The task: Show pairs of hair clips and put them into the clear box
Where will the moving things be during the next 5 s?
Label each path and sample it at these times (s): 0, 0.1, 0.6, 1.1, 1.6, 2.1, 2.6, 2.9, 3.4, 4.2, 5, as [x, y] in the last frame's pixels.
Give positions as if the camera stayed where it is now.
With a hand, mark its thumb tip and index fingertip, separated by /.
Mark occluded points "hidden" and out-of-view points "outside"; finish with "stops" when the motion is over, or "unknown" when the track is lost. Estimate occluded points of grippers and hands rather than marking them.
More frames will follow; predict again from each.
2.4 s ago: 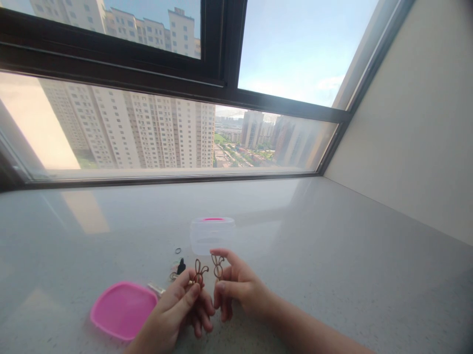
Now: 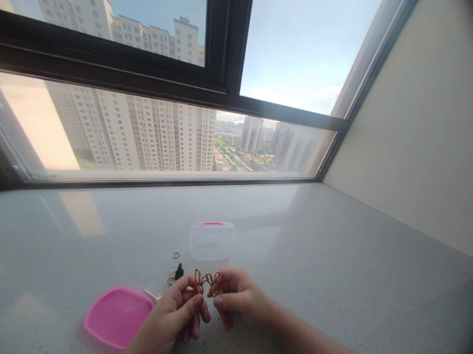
gold rabbit hair clip: [199, 284] [197, 283] [191, 294] [200, 281] [200, 283] [199, 284] [198, 284] [199, 286] [199, 287] [198, 287] [196, 285]
left hand: [207, 292]/[204, 295] [206, 290]/[203, 292] [210, 298]/[201, 296] [208, 292]/[205, 303] [208, 292]/[207, 289] [204, 290]/[200, 271] [202, 289]/[198, 262] [205, 294]/[202, 265] [207, 306]/[200, 264] [208, 302]/[201, 262] [206, 301]/[198, 260]
right hand: [213, 305]/[212, 295] [213, 307]/[212, 294] [211, 305]/[212, 296] [210, 304]/[209, 298] [212, 297]/[210, 296] [211, 298]/[210, 294] [211, 298]/[207, 267] [214, 291]/[210, 262] [215, 294]/[211, 259] [208, 309]/[209, 266] [207, 325]/[206, 268]

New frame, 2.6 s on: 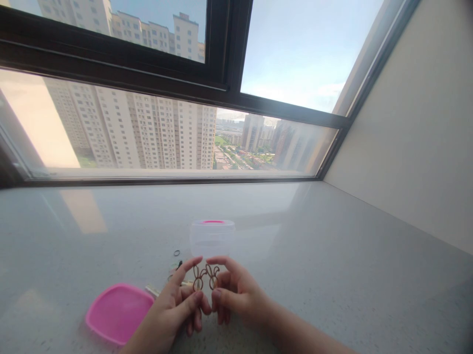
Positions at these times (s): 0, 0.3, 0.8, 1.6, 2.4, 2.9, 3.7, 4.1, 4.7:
left hand: [202, 287]/[199, 260] [206, 291]/[202, 263] [207, 303]/[200, 262] [208, 299]/[201, 259] [207, 298]/[199, 257] [207, 300]/[200, 259] [206, 299]/[200, 262] [210, 305]/[203, 266] [207, 299]/[200, 264]
right hand: [212, 295]/[208, 265] [215, 288]/[211, 260] [215, 291]/[211, 257] [209, 306]/[210, 263] [207, 321]/[207, 266] [206, 321]/[205, 267] [208, 328]/[205, 269] [206, 327]/[205, 269] [209, 316]/[209, 263]

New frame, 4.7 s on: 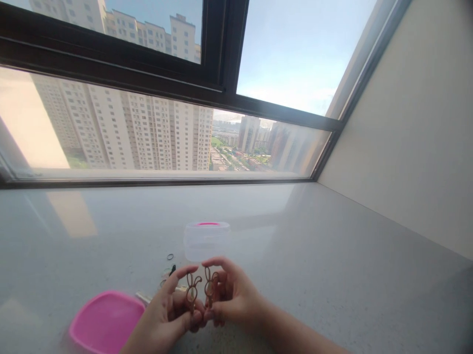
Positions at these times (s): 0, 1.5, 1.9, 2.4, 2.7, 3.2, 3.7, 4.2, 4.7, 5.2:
gold rabbit hair clip: [192, 292] [198, 292] [199, 300] [199, 293] [204, 292] [206, 294] [189, 286] [182, 288] [190, 279] [190, 281]
gold rabbit hair clip: [210, 285] [219, 279] [217, 278] [214, 277] [216, 277] [215, 284] [210, 285] [209, 282] stops
left hand: [201, 305]/[194, 268] [205, 325]/[211, 319] [199, 316]/[206, 320] [194, 302]/[203, 305] [199, 303]/[204, 310] [209, 312]/[210, 319] [196, 293]/[195, 301] [193, 291]/[194, 294] [195, 287]/[194, 296] [197, 286]/[197, 293]
right hand: [203, 323]/[204, 267] [222, 303]/[208, 262] [219, 303]/[208, 262] [209, 308]/[208, 260] [207, 301]/[208, 264] [201, 301]/[202, 281] [214, 303]/[202, 267] [203, 310]/[201, 288] [205, 301]/[199, 293] [205, 304]/[200, 291]

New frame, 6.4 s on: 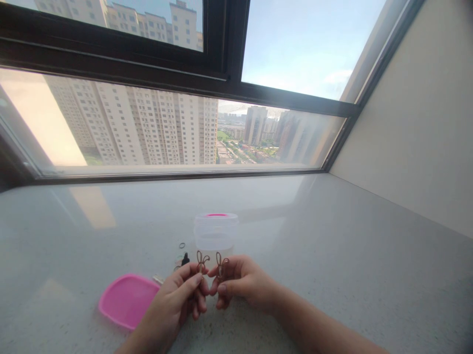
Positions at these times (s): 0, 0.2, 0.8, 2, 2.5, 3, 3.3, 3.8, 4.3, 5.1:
left hand: [208, 275]/[209, 277] [206, 273]/[207, 274] [204, 279]/[207, 280] [207, 274]/[211, 275] [206, 273]/[206, 265] [205, 272]/[201, 258] [205, 272]/[201, 257] [205, 271]/[200, 251] [205, 272]/[202, 253] [205, 272]/[200, 258]
right hand: [217, 293]/[209, 276] [216, 291]/[209, 269] [216, 291]/[210, 269] [216, 293]/[210, 269] [217, 292]/[211, 263] stops

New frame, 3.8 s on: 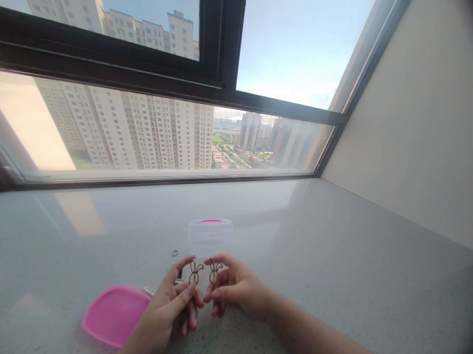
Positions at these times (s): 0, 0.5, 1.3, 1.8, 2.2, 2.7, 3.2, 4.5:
left hand: [198, 279]/[193, 258] [198, 280]/[195, 261] [198, 281]/[194, 266] [196, 281]/[194, 271] [197, 281]/[194, 272] [198, 282]/[195, 277] [198, 282]/[195, 279] [200, 283]/[199, 287]
right hand: [211, 301]/[206, 265] [210, 301]/[206, 267] [211, 303]/[205, 268] [211, 302]/[205, 268] [210, 302]/[206, 268] [211, 301]/[205, 269] [211, 305]/[205, 284] [210, 297]/[202, 287]

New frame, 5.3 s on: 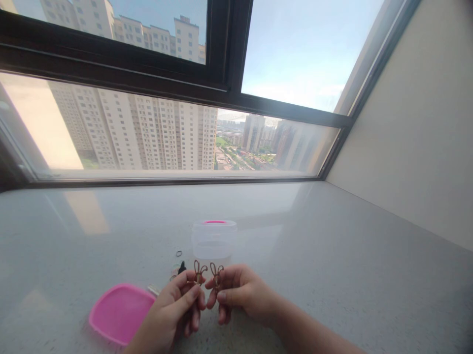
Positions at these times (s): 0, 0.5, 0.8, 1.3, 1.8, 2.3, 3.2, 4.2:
gold rabbit hair clip: [200, 275] [199, 275] [199, 277] [198, 277] [198, 277] [199, 273] [200, 289] [212, 292]
gold rabbit hair clip: [217, 276] [216, 277] [216, 277] [217, 275] [216, 271] [215, 270] [211, 287] [220, 287]
left hand: [204, 285]/[203, 285] [204, 284]/[203, 286] [205, 285]/[204, 288] [207, 286]/[206, 290] [208, 284]/[206, 284] [206, 280]/[205, 276] [215, 294]/[212, 296] [216, 305]/[226, 293]
right hand: [216, 301]/[207, 289] [215, 301]/[206, 291] [215, 299]/[207, 290] [215, 298]/[207, 289] [214, 291]/[205, 283] [214, 291]/[207, 281] [211, 293]/[214, 292] [204, 313]/[212, 287]

